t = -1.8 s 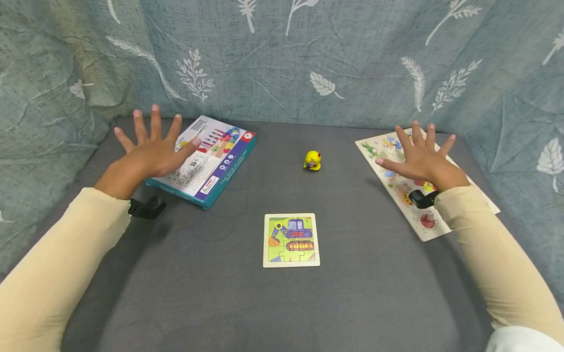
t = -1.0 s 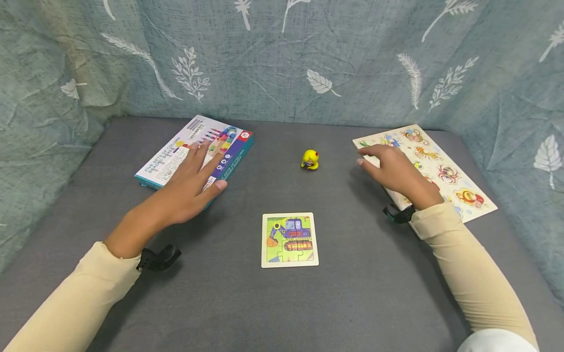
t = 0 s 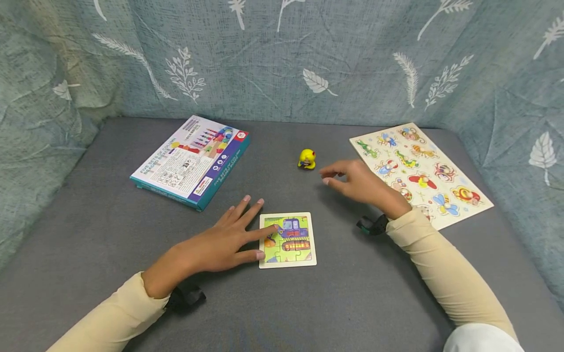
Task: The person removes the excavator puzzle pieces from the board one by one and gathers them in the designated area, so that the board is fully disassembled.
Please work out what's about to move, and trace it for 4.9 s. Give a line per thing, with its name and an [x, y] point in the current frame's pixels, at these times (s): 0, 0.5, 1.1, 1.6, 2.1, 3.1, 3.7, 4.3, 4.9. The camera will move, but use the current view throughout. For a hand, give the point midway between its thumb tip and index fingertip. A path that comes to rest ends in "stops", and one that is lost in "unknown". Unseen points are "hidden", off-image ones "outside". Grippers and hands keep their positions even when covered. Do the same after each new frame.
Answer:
left hand: [261, 239] [270, 243] stops
right hand: [310, 178] [293, 187] [277, 199] [271, 209] [263, 215] stops

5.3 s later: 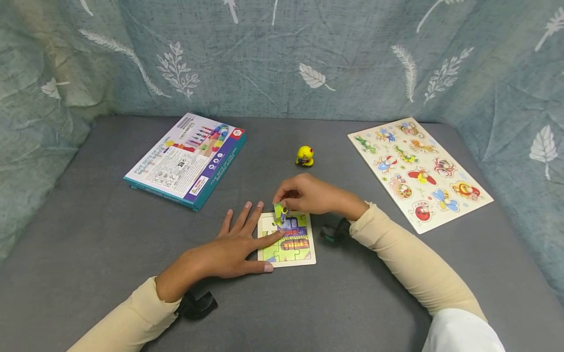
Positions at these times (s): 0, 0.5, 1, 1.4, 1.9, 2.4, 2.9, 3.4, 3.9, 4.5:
green corner puzzle piece with excavator arm: [280, 212] [300, 208] [313, 206] [319, 207] [319, 208] [320, 213] stops
right hand: [269, 203] [288, 199] [299, 199] [306, 201] [305, 201] [294, 196] [282, 204] [277, 209] [272, 213] [267, 216]

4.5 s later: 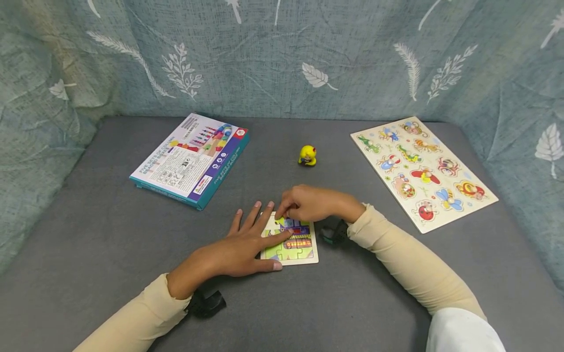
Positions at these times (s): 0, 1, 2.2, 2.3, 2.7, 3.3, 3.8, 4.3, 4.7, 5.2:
edge puzzle piece with purple cab window: [286, 222] [286, 222] [285, 221] [285, 220] [289, 217] [300, 210] [316, 206] [326, 204] [334, 205] [337, 205]
right hand: [270, 215] [271, 216] [271, 215] [271, 215] [275, 211] [286, 203] [300, 198] [310, 197] [318, 197] [322, 198]

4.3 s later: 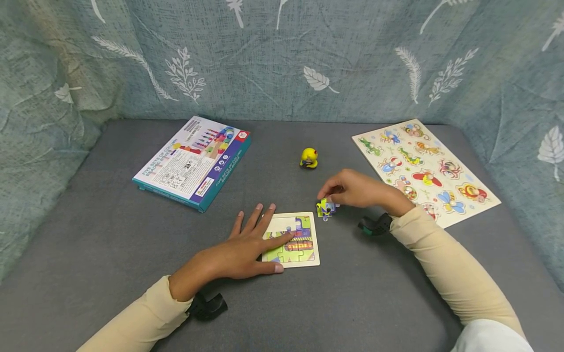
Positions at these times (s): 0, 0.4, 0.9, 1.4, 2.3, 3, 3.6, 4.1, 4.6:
edge puzzle piece with purple cab window: [328, 206] [335, 207] [339, 207] [342, 208] [343, 211] [343, 211] [343, 211] hidden hidden
right hand: [312, 199] [320, 199] [323, 200] [327, 202] [325, 198] [315, 196] [303, 205] [295, 213] [293, 217]

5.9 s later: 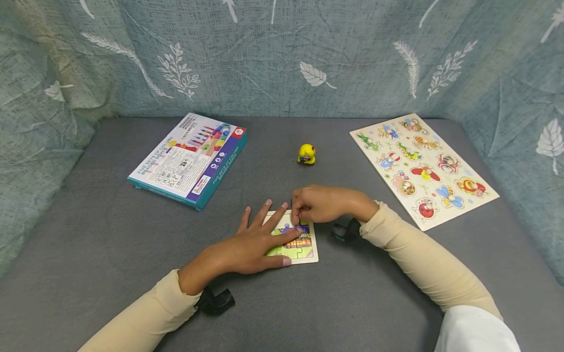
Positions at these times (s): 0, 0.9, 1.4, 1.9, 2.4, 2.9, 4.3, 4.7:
green corner puzzle piece with cab rear: [302, 222] [302, 222] [302, 221] [301, 219] [301, 219] [301, 218] [324, 206] [336, 205]
right hand: [286, 218] [285, 217] [283, 212] [282, 210] [286, 213] [286, 213] [310, 198] [319, 198]

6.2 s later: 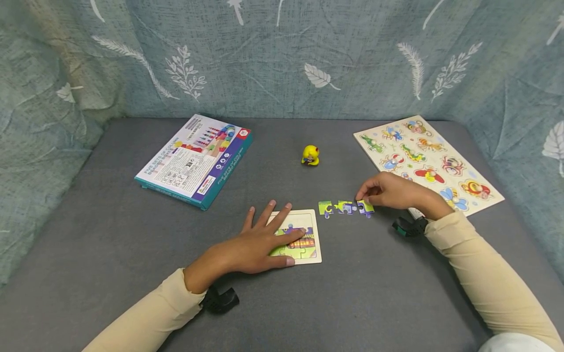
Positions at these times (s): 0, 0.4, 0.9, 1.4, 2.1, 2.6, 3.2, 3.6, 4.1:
right hand: [348, 200] [348, 200] [338, 193] [324, 194] [305, 199] [293, 203] [281, 209] [274, 214] [269, 219]

